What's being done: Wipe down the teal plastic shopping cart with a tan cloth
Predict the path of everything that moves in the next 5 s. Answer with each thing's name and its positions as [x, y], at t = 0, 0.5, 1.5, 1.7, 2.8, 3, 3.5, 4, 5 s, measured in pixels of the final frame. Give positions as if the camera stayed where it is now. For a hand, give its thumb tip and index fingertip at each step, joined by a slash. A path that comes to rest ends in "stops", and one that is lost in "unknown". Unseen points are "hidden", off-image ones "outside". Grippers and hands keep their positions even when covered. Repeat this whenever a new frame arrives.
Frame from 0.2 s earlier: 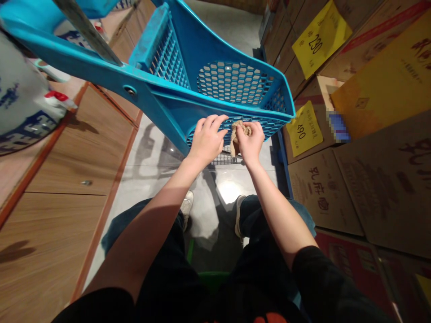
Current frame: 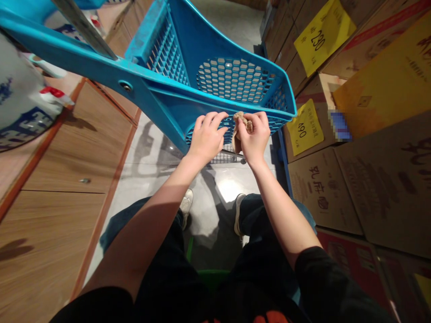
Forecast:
tan cloth: [240, 127] [235, 124] [237, 132] [235, 145] [233, 151] [232, 146] [232, 143] [235, 141] [231, 143]
right hand: [239, 119]/[238, 121] [235, 120]/[233, 120] [237, 131]/[235, 129] [235, 137]/[233, 136] [230, 145]/[232, 146] [230, 141]/[233, 140] [229, 140]/[233, 139] [230, 135]/[234, 136] [231, 130]/[230, 134]

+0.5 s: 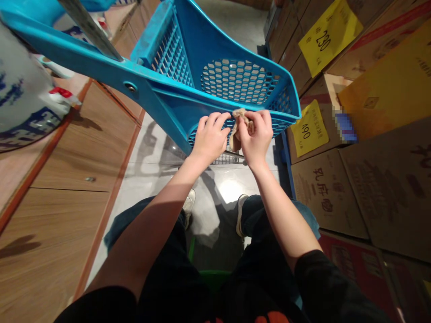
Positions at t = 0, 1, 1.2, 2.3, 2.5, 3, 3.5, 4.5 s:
tan cloth: [239, 125] [240, 133] [238, 145] [235, 152] [235, 146] [235, 144] [238, 141] [234, 144]
right hand: [239, 120]/[236, 120] [241, 132]/[238, 129] [238, 138]/[236, 137] [233, 146]/[236, 147] [233, 142]/[236, 141] [232, 141]/[236, 139] [233, 136]/[238, 137] [234, 131]/[234, 135]

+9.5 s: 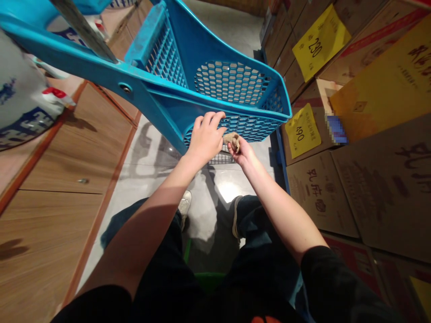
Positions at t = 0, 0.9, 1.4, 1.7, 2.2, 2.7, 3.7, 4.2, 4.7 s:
tan cloth: [232, 142] [233, 134] [233, 131] [234, 127] [234, 127] [233, 125] [228, 133] [233, 140] [237, 125]
right hand: [232, 137]/[232, 136] [233, 130]/[235, 129] [233, 124]/[237, 127] [231, 129]/[235, 130] [233, 126]/[233, 127] [232, 125]/[230, 121] [230, 141]/[230, 123] [239, 137]/[232, 134] [229, 130]/[231, 125]

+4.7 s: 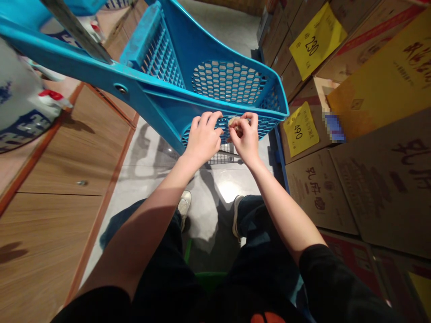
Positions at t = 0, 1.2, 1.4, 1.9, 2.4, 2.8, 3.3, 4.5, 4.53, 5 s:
tan cloth: [235, 125] [228, 140] [227, 131] [231, 131] [234, 140] [229, 140] [225, 142] [235, 134] [235, 133] [237, 140]
left hand: [218, 137]/[224, 133] [218, 136]/[222, 138] [218, 136]/[222, 137] [218, 151]/[220, 149] [219, 153]/[222, 149] [220, 151]/[221, 149] [217, 148]/[216, 150] [220, 148]/[218, 150] [220, 148]/[218, 149] [221, 145]/[223, 131]
right hand: [227, 130]/[229, 125] [228, 141]/[224, 139] [228, 137]/[224, 133] [232, 136]/[230, 136] [235, 144]/[233, 143] [231, 142]/[226, 143] [227, 144]/[223, 146] [236, 138]/[235, 138] [235, 137]/[235, 137] [237, 142]/[238, 143]

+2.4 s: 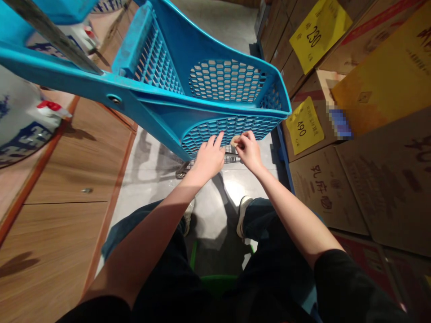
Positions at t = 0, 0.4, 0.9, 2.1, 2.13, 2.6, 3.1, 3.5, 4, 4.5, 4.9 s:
tan cloth: [235, 142] [230, 141] [226, 143] [236, 136] [237, 134] [239, 141] [236, 134] [236, 138] [237, 130] [236, 141] [238, 127]
left hand: [221, 155]/[224, 151] [222, 154]/[222, 152] [219, 151]/[218, 152] [221, 151]/[219, 152] [221, 150]/[219, 152] [222, 147]/[224, 133] stops
right hand: [237, 145]/[234, 144] [233, 144]/[228, 145] [228, 145]/[224, 147] [237, 139]/[237, 140] [237, 138]/[236, 139] [238, 143]/[239, 144] [237, 138]/[237, 138] [237, 140]/[236, 141] [236, 129]/[237, 132] [234, 133]/[237, 136] [238, 126]/[239, 128]

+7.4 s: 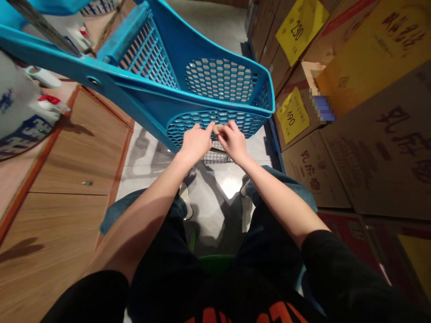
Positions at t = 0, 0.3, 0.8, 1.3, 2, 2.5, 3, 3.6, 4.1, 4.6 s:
tan cloth: [218, 130] [221, 142] [224, 137] [222, 133] [221, 140] [223, 140] [223, 141] [221, 132] stops
right hand: [217, 134]/[218, 135] [221, 143]/[220, 145] [224, 140]/[224, 143] [221, 138]/[221, 142] [222, 141]/[222, 145] [224, 141]/[222, 146] [225, 143]/[224, 146] [222, 138]/[220, 142] stops

